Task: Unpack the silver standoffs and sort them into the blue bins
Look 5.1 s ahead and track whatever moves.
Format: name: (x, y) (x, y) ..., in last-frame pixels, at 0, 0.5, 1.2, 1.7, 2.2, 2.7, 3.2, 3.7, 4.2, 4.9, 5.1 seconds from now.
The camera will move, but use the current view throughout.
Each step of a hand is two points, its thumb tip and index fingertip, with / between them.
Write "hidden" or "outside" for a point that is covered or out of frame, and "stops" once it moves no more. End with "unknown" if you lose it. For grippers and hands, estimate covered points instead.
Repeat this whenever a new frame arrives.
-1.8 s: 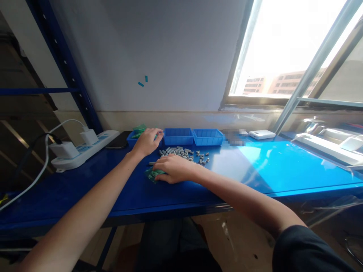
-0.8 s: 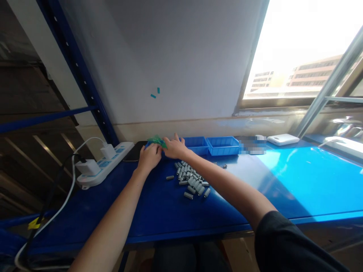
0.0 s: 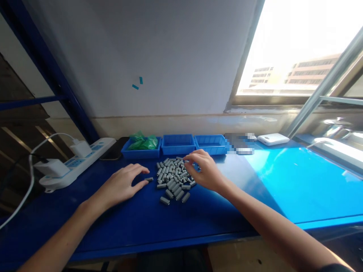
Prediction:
silver standoff: (149, 179) (168, 161) (180, 149) (186, 142) stops
left hand: (149, 179)/(150, 173) (168, 161)/(167, 169) (157, 168)/(159, 165) (164, 162)/(162, 162) (169, 170)/(169, 170) (164, 164)/(164, 159) (158, 181)/(162, 182) (160, 181)/(162, 180) (161, 171)/(159, 170) (170, 179)/(175, 176) (170, 179)/(170, 178)
right hand: (185, 163)/(182, 160) (169, 164)/(169, 163) (192, 133)/(193, 131) (165, 168)/(166, 165) (171, 162)/(172, 154) (167, 168)/(165, 167) (188, 150)/(189, 140) (165, 179)/(164, 172) (163, 178)/(163, 171) (199, 142)/(200, 137) (178, 159)/(179, 154)

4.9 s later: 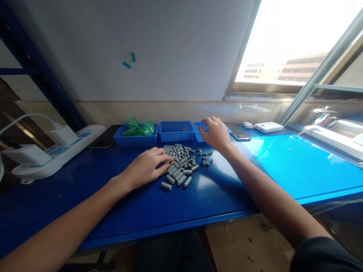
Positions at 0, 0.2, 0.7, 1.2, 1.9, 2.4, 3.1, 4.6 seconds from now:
silver standoff: hidden hidden (163, 148) (196, 116) hidden hidden hidden hidden
left hand: (170, 164)/(174, 162) (169, 165)/(169, 164) (165, 151)/(165, 153) (173, 156)/(174, 155) (168, 149)/(168, 150) (172, 154)/(171, 155) (171, 142)/(172, 144) (174, 155)/(176, 154)
right hand: (199, 127)/(200, 122) (178, 144)/(178, 140) (166, 156)/(166, 148) (197, 121)/(195, 119) (166, 153)/(168, 150) (199, 130)/(202, 120) (170, 148)/(171, 144) (188, 143)/(185, 141)

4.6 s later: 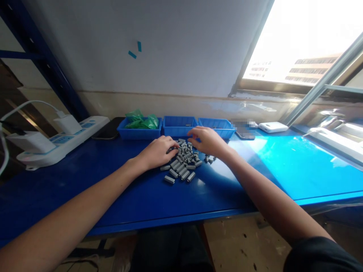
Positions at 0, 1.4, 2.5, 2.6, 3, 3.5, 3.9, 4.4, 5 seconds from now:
silver standoff: hidden hidden (177, 144) (175, 141) (203, 117) hidden hidden hidden hidden
left hand: (177, 151)/(179, 150) (177, 150)/(178, 149) (176, 147)/(177, 146) (176, 143)/(174, 142) (176, 154)/(174, 154) (181, 138)/(177, 140) (184, 155)/(185, 154) (178, 136)/(177, 136) (183, 153)/(182, 152)
right hand: (192, 139)/(188, 137) (210, 124)/(209, 118) (184, 139)/(184, 134) (177, 147)/(178, 142) (202, 123)/(201, 121) (176, 144)/(175, 139) (208, 122)/(210, 115) (177, 141)/(177, 140) (209, 122)/(210, 119)

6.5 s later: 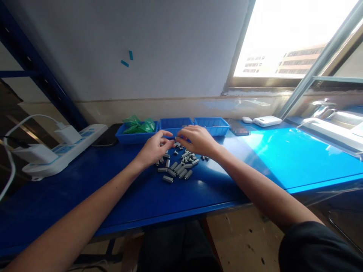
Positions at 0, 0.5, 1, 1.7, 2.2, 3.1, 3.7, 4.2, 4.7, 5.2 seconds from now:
silver standoff: hidden hidden hidden hidden hidden hidden hidden hidden (155, 149) (175, 118)
left hand: (176, 143)/(173, 138) (177, 144)/(171, 139) (180, 151)/(178, 150) (176, 142)/(176, 143) (172, 140)/(178, 142) (178, 137)/(176, 134) (180, 140)/(177, 135) (154, 150)/(151, 149) (157, 153)/(157, 148) (156, 156)/(152, 151)
right hand: (180, 136)/(180, 135) (175, 147)/(174, 142) (199, 126)/(202, 120) (183, 144)/(181, 147) (179, 151)/(178, 154) (183, 134)/(182, 134) (178, 141)/(173, 141) (211, 119)/(212, 115) (170, 149)/(168, 141) (175, 124)/(178, 119)

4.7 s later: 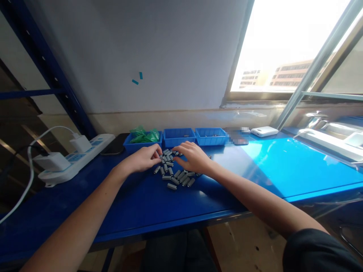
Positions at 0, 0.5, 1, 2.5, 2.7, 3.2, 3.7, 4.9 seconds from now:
silver standoff: (161, 158) (178, 129) hidden hidden hidden hidden hidden hidden
silver standoff: (157, 170) (157, 170) (162, 155) hidden hidden hidden hidden hidden
silver standoff: hidden hidden hidden hidden (161, 155) (169, 146) hidden hidden
left hand: (162, 162)/(161, 157) (161, 165)/(157, 160) (162, 156)/(161, 158) (161, 157)/(158, 155) (161, 157)/(159, 156) (169, 145)/(169, 144) (162, 162)/(163, 162) (166, 159)/(164, 161)
right hand: (174, 158)/(172, 151) (179, 135)/(181, 131) (163, 162)/(164, 155) (182, 139)/(185, 133) (174, 148)/(175, 141) (169, 150)/(170, 147) (184, 141)/(187, 137) (167, 161)/(166, 155)

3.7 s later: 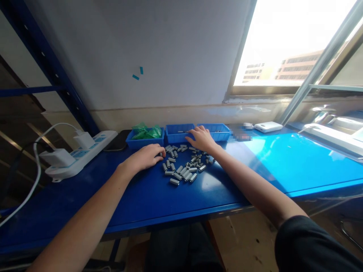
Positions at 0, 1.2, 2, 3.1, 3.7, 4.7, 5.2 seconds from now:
silver standoff: hidden hidden hidden (165, 151) (180, 124) hidden hidden
silver standoff: hidden hidden hidden hidden hidden (170, 154) (170, 144)
left hand: (165, 158)/(165, 158) (168, 155)/(166, 157) (172, 151)/(169, 147) (165, 154)/(166, 152) (171, 147)/(170, 142) (168, 156)/(171, 154) (171, 142)/(167, 139)
right hand: (187, 137)/(189, 133) (170, 157)/(168, 151) (179, 147)/(180, 137) (186, 138)/(193, 137) (182, 128)/(180, 124) (186, 135)/(188, 126) (173, 146)/(173, 144)

